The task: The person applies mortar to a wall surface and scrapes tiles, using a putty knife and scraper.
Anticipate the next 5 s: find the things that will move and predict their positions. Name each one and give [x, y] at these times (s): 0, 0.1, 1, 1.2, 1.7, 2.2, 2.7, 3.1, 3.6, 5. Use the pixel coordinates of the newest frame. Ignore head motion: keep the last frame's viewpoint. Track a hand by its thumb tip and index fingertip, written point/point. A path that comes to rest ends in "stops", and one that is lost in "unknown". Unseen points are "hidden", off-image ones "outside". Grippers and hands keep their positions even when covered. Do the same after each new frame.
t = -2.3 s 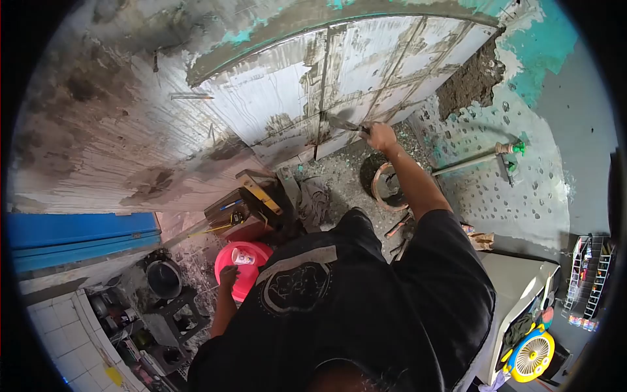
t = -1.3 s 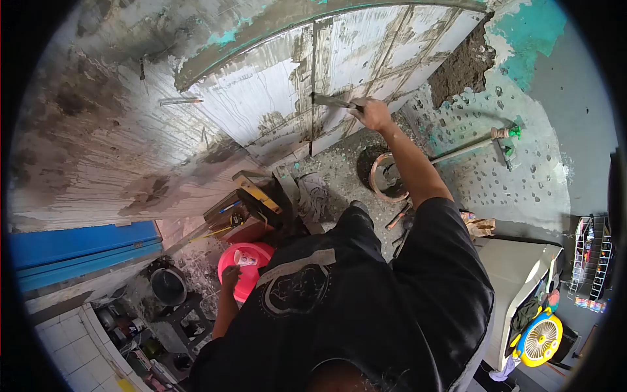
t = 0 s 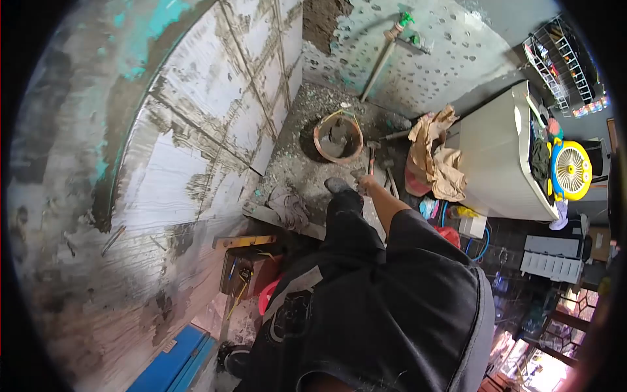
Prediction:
brown paper cement bag: [434, 157] [434, 157] [434, 157] [434, 157] [434, 157] [426, 165] [439, 150] [455, 156] [474, 191] [415, 272]
left hand: [263, 312]/[264, 313] [260, 310]/[261, 311] [310, 242]/[314, 243] [308, 225]/[311, 227] [321, 173]/[320, 178] [305, 154]/[303, 158] [428, 135]/[419, 119] [443, 147]/[439, 144] [473, 205]/[468, 205] [370, 179]/[366, 179]
right hand: [357, 178]/[353, 180] [360, 176]/[356, 178] [349, 153]/[350, 156] [376, 158]/[373, 161] [446, 175]/[436, 175] [421, 177]/[417, 178] [460, 174]/[458, 176] [473, 164]/[471, 165] [501, 220]/[500, 220] [419, 222]/[423, 227]

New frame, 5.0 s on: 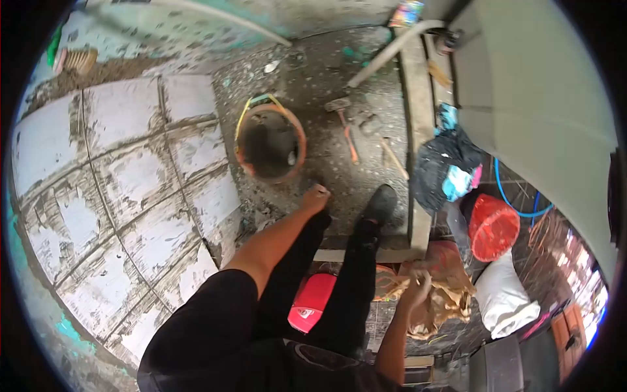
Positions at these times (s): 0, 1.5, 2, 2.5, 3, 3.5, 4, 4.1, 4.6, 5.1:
orange mortar bucket: [270, 142] [451, 202] [456, 199] [456, 199] [456, 199] [456, 199] hidden hidden hidden hidden
gray cloth rag: [270, 233] [270, 233] [270, 233] [270, 233] [270, 233] [208, 258] [158, 339] [153, 352] [153, 370] [149, 346]
left hand: [330, 197]/[326, 196] [261, 233]/[262, 232] [247, 248]/[247, 245] [255, 270]/[257, 268] [274, 248]/[275, 252] [206, 282]/[212, 283] [127, 382]/[129, 380] [130, 391]/[130, 388] [145, 388]/[143, 384] [149, 358]/[141, 348]
right hand: [411, 274]/[423, 273] [426, 219]/[418, 209] [416, 217]/[396, 217] [323, 205]/[329, 212] [336, 183]/[339, 186] [243, 232]/[246, 218] [154, 339]/[155, 331] [156, 362]/[155, 353] [132, 387]/[133, 383] [122, 367]/[130, 359]

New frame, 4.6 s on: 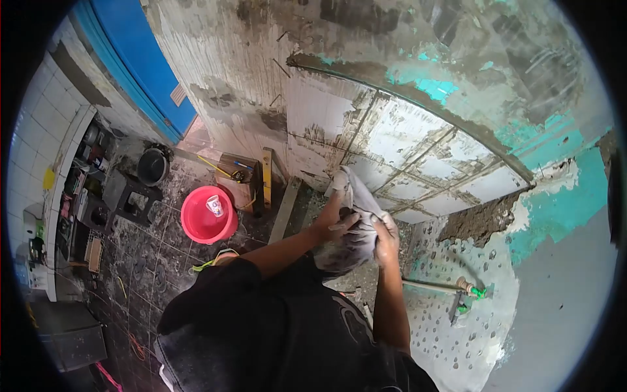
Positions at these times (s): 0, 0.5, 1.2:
gray cloth rag: [353, 223] [338, 161] [324, 121]
left hand: [353, 211]/[348, 187] [320, 129]/[331, 122] [311, 85]/[297, 81]
right hand: [374, 222]/[371, 215] [376, 181]/[363, 170] [423, 231]/[423, 225]

